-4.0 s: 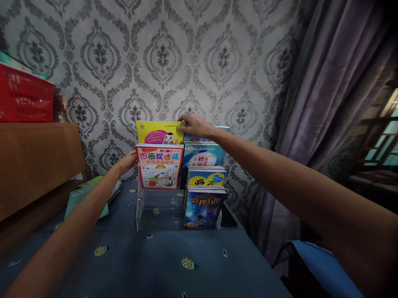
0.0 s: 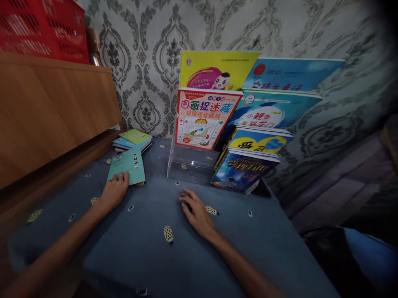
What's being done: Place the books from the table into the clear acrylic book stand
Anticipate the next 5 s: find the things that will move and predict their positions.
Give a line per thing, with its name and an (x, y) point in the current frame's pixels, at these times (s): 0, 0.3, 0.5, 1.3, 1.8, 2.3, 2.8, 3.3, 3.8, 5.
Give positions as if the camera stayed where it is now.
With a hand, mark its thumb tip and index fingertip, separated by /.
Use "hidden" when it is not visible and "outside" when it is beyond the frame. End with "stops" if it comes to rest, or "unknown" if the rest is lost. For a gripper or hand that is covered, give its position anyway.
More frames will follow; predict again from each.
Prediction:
teal and white Journey to the West book: (127, 168) (137, 196) (155, 215) (156, 217) (155, 215) (184, 226) (188, 226) (190, 226) (189, 226) (180, 235)
left hand: (121, 181)/(126, 172) (133, 216)/(142, 204) (164, 237)/(165, 223) (156, 190)/(159, 181) (133, 199)/(136, 188) (160, 200)/(164, 190) (199, 227)/(203, 213) (203, 265)/(216, 253) (182, 275)/(199, 260) outside/(189, 264)
right hand: (183, 203)/(176, 200) (182, 203)/(176, 200) (183, 203)/(176, 199) (177, 210)/(170, 206) (178, 210)/(171, 206) (203, 209)/(196, 204) (205, 208)/(197, 203) (205, 209)/(198, 203) (199, 216)/(191, 212) (181, 224)/(180, 204)

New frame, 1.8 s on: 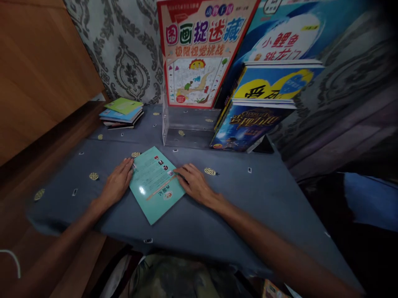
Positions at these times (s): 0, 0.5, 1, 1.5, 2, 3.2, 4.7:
teal and white Journey to the West book: (154, 182) (183, 189) (189, 189) (189, 188) (187, 189) (178, 197) (183, 201)
left hand: (131, 171)/(133, 160) (159, 169)/(163, 159) (199, 188)/(204, 175) (204, 218)/(216, 207) (185, 227)/(199, 214) (180, 250)/(190, 218) unknown
right hand: (178, 176)/(171, 173) (203, 171)/(196, 168) (205, 171)/(196, 166) (205, 171)/(197, 167) (199, 179)/(190, 175) (181, 187)/(180, 170) (199, 188)/(198, 194)

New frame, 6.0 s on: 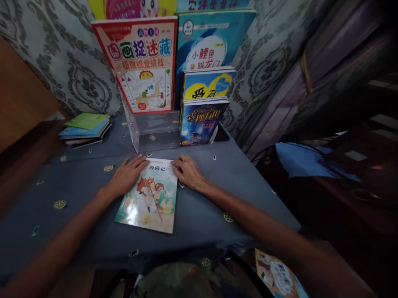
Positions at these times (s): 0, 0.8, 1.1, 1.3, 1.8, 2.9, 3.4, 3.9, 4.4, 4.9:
teal and white Journey to the West book: (150, 193) (142, 198) (145, 197) (145, 196) (144, 198) (146, 180) (149, 177) stops
left hand: (138, 170)/(148, 163) (170, 188)/(167, 181) (168, 185)/(167, 179) (169, 184)/(168, 179) (168, 199)/(168, 183) (157, 207)/(156, 184) (156, 207)/(160, 188) (153, 205)/(160, 189) (156, 206)/(160, 190) (164, 179)/(169, 170)
right hand: (173, 167)/(170, 166) (183, 161)/(177, 155) (186, 158)/(184, 148) (189, 157)/(185, 146) (178, 171)/(171, 170) (167, 163)/(160, 161) (173, 184)/(163, 186) (172, 189)/(165, 191) (169, 208)/(163, 211) (167, 220)/(169, 219)

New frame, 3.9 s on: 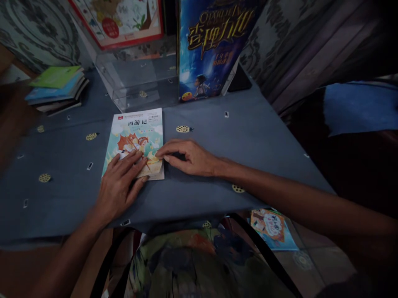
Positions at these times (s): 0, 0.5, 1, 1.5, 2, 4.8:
teal and white Journey to the West book: (136, 144) (134, 145) (135, 145) (137, 147) (132, 149) (135, 123)
left hand: (144, 177)/(150, 158) (147, 178)/(150, 159) (155, 145)/(163, 135) (160, 133)/(165, 121) (144, 171)/(149, 150) (80, 98)/(111, 115)
right hand: (164, 157)/(155, 161) (160, 180)/(154, 183) (159, 194)/(163, 191) unknown

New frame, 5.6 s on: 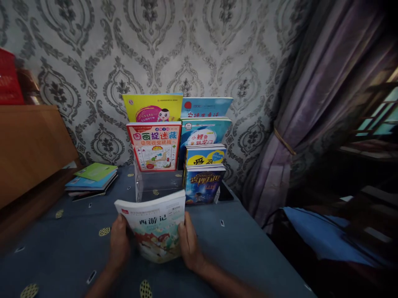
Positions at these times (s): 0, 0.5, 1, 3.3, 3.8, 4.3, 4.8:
teal and white Journey to the West book: (155, 228) (155, 222) (151, 201) (157, 137) (158, 138) (155, 146) (156, 148)
left hand: (132, 211)/(133, 224) (124, 214)/(133, 218) (122, 192)/(126, 200) (145, 148)/(132, 141) (144, 144)/(134, 142) (138, 141)/(133, 143) (137, 144)/(137, 146)
right hand: (180, 222)/(172, 215) (181, 212)/(181, 221) (176, 195)/(178, 200) unknown

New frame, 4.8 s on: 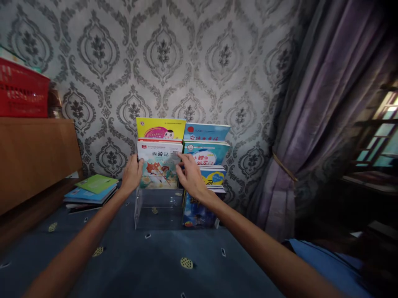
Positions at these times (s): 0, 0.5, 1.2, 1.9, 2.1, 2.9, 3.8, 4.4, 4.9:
left hand: (142, 160)/(142, 162) (142, 160)/(143, 161) (145, 157)/(146, 156) (143, 165)/(141, 157) (136, 175)/(136, 167) (138, 180)/(138, 167) (129, 141)/(136, 139) (90, 212)/(97, 213) (133, 140)/(139, 139)
right hand: (177, 165)/(172, 153) (175, 166)/(170, 155) (177, 167)/(173, 156) (172, 176)/(168, 167) (162, 200)/(158, 189) (148, 222)/(149, 213) (170, 155)/(181, 142) (169, 154)/(176, 143) (172, 155)/(177, 142)

